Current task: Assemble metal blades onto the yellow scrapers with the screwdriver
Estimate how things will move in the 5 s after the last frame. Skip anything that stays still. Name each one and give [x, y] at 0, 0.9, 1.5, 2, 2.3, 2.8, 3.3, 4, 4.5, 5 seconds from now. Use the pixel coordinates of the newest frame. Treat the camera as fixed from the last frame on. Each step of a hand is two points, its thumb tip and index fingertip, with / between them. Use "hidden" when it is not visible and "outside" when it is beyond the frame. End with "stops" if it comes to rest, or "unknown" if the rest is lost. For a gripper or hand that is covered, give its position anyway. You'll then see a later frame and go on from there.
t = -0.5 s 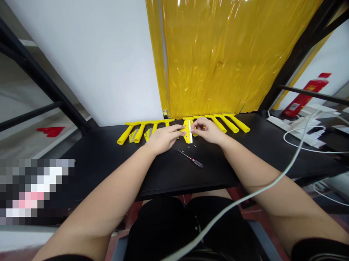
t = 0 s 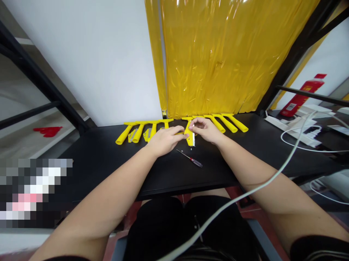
yellow scraper with metal blade: [188, 134] [177, 127] [183, 128] [184, 129] [182, 128] [181, 126] [175, 135] [175, 137] [175, 137] [166, 135]
left hand: [181, 138]/[188, 137] [170, 132]/[178, 129] [175, 135]/[183, 131] [175, 135]/[185, 132] [174, 135]/[183, 133] [174, 133]/[181, 131] [182, 130]/[176, 123] [184, 133]/[178, 126] [184, 136]/[179, 129] [175, 129]/[170, 122]
right hand: [188, 129]/[192, 127] [184, 151]/[181, 154] [185, 135]/[187, 134] [184, 134]/[190, 127] [194, 139]/[194, 135] [196, 144]/[195, 142] [188, 125]/[191, 123] [187, 127]/[190, 125] [186, 128]/[191, 127] [188, 144]/[191, 138]

